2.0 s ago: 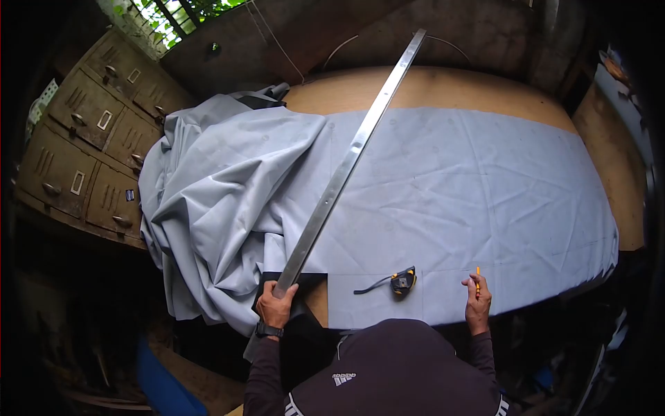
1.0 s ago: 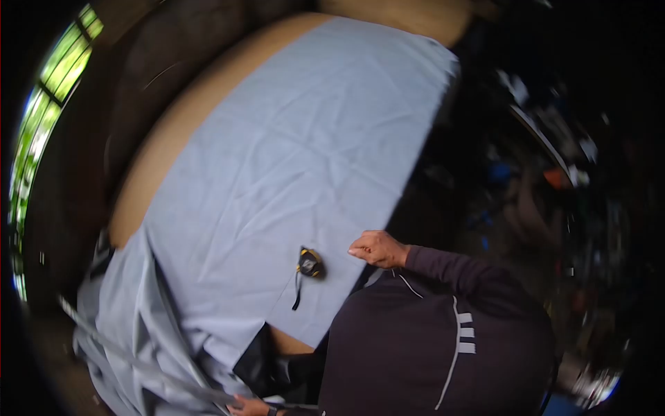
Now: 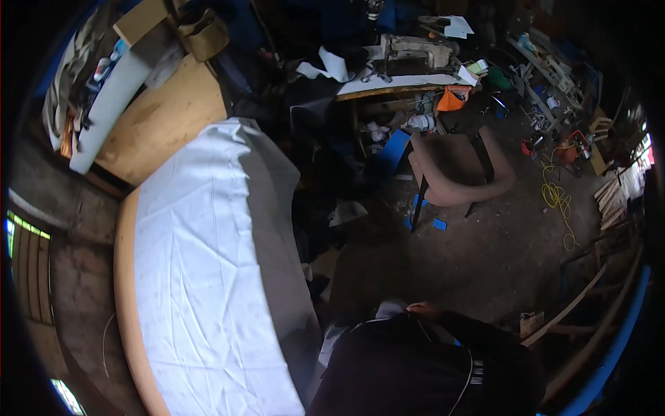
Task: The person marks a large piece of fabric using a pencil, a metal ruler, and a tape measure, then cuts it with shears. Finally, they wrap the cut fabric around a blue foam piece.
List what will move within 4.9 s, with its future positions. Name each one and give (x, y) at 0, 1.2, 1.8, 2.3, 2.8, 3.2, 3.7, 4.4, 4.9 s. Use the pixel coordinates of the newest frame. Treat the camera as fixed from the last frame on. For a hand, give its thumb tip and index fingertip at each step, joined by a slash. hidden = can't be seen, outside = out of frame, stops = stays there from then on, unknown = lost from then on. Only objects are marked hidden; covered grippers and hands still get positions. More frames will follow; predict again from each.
black and yellow tape measure: hidden (325, 153) (355, 88) hidden hidden hidden hidden hidden hidden
large metal shears: (376, 73) (376, 73) (378, 72) (356, 109) (316, 179) (271, 269) outside outside outside
large light grey fabric: (208, 291) (208, 291) (208, 291) (208, 291) (208, 291) (208, 291) (208, 291) outside outside
left hand: (267, 414)/outside (338, 152)/(321, 148) (360, 91)/(352, 81) (371, 82)/(363, 73) (336, 278)/(328, 284) (349, 360)/(345, 364) outside outside outside
right hand: (407, 311)/(405, 312) (372, 83)/(381, 83) (382, 81)/(384, 74) (414, 92)/(415, 89) (377, 111)/(374, 113) (282, 264)/(293, 278) outside/(304, 415) outside outside

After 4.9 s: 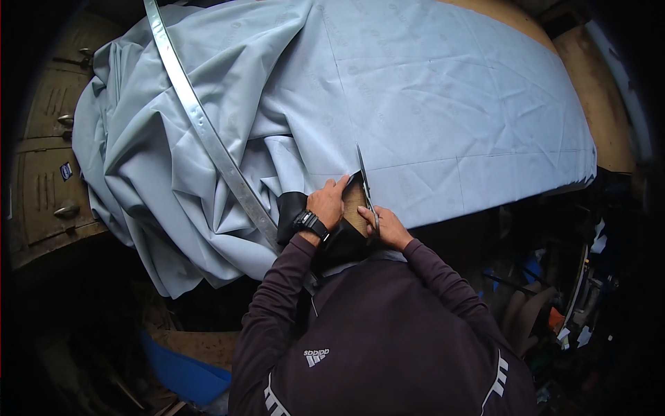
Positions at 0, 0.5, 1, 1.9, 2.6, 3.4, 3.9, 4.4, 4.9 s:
large metal shears: (367, 189) (363, 174) (359, 156) (352, 115) (350, 103) (343, 78) (337, 62) (331, 49) (326, 38)
large light grey fabric: (400, 114) (401, 108) (399, 108) (393, 87) (396, 59) (394, 78) (390, 71) (396, 65) (397, 61)
left hand: (339, 200)/(345, 176) (331, 201)/(336, 178) (323, 201)/(328, 181) (318, 205)/(324, 184) (342, 47)/(337, 33) (296, 51)/(282, 52) (296, 52)/(282, 53) (297, 53)/(285, 53) (296, 53)/(290, 52)
right hand: (359, 210)/(369, 225) (356, 195)/(365, 212) (352, 179)/(357, 193) (345, 139)/(355, 160) (343, 130)/(357, 149) (337, 108)/(353, 127) (334, 90)/(349, 111) (329, 74)/(345, 91) (325, 59)/(339, 76)

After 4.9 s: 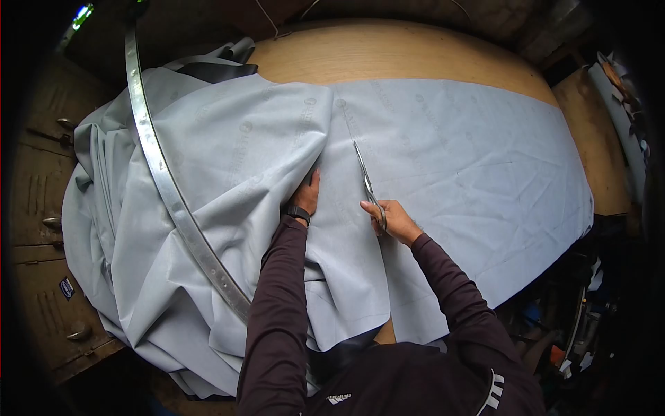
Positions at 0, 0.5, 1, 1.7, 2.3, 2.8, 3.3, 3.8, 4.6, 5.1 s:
large metal shears: (368, 183) (362, 163) (357, 142) (352, 122) (349, 109) (350, 97) (437, 294) (510, 327) (536, 325) (539, 301)
large light grey fabric: (431, 187) (434, 182) (442, 178) (452, 174) (455, 167) (462, 164) (470, 182) (470, 182) (479, 221) (537, 229)
left hand: (320, 171)/(310, 164) (320, 173)/(304, 164) (318, 172)/(305, 162) (320, 174)/(305, 164) (320, 174)/(306, 164) (320, 174)/(308, 165) (314, 174)/(297, 166) (386, 325)/(370, 311) (386, 316)/(369, 319) (488, 284)/(478, 280)
right hand: (362, 201)/(375, 218) (355, 179)/(369, 197) (350, 155)/(363, 175) (345, 135)/(361, 153) (340, 118)/(356, 136) (339, 106)/(355, 124) (425, 320)/(425, 306) (498, 338)/(487, 343) (529, 329)/(522, 332) (532, 307)/(525, 312)

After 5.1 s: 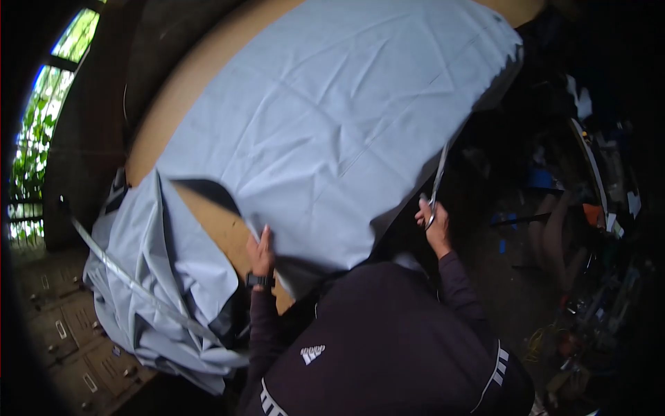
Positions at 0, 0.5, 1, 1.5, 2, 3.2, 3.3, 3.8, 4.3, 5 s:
large metal shears: (436, 187) (406, 188) (389, 147) (400, 179) (488, 189) (531, 102) (527, 95) (477, 35) outside outside
large light grey fabric: (332, 120) (317, 158) (336, 96) (343, 92) (385, 66) (393, 65) (370, 84) (389, 55) (390, 42) (406, 46)
left hand: (265, 227)/(267, 226) (253, 275)/(253, 274) (138, 198)/(146, 196) (140, 188)/(136, 189) (447, 137)/(438, 113) (289, 96)/(288, 96) (243, 130)/(237, 131) (443, 101)/(430, 93) (447, 106)/(430, 98) (450, 77)/(435, 75)
right hand: (422, 202)/(422, 212) (396, 210)/(404, 216) (378, 174)/(391, 183) (389, 208)/(399, 211) (479, 212)/(482, 216) (532, 116)/(535, 121) (530, 110)/(534, 114) (489, 52)/(492, 49) (435, 2)/outside outside

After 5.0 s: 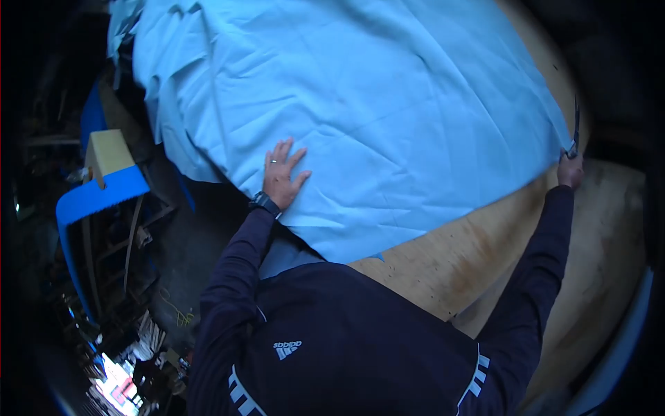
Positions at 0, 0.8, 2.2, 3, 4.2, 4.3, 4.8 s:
large metal shears: (575, 135) (414, 272) (405, 244) (392, 216) (377, 186) (375, 180) (347, 125)
large light grey fabric: (364, 114) (367, 158) (367, 158) (367, 158) (334, 94) (332, 92) (322, 82)
left hand: (307, 172)/(303, 149) (347, 218)/(348, 196) (346, 219)/(347, 196) (346, 219)/(346, 195) (388, 240)/(398, 211) (388, 239)/(398, 214) (389, 239)/(395, 206)
right hand: (565, 150)/(573, 156) (411, 299)/(415, 289) (401, 274)/(409, 272) (388, 246)/(404, 251) (375, 215)/(386, 219) (372, 210)/(383, 214) (345, 156)/(369, 167)

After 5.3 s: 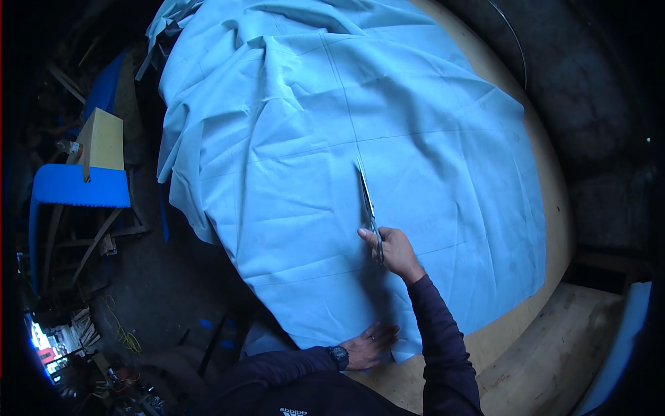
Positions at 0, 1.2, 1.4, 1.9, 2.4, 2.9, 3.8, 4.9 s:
large metal shears: (370, 208) (351, 116) (411, 195) (502, 302) (528, 350) (494, 318) (541, 258) (448, 365)
large light grey fabric: (359, 182) (335, 156) (335, 156) (386, 216) (378, 217) (396, 270) (423, 231) (390, 297)
left hand: (382, 362)/(398, 337) (380, 364)/(395, 341) (345, 299)/(350, 279) (263, 227)/(260, 224) (285, 346)/(284, 341) (337, 351)/(327, 321) (316, 331)/(312, 326) (356, 372)/(366, 362)
right hand: (361, 231)/(377, 253) (338, 133)/(356, 153) (407, 227)/(423, 227) (485, 326)/(493, 325) (517, 364)/(528, 358) (477, 338)/(490, 336) (535, 278)/(543, 267) (432, 386)/(436, 381)

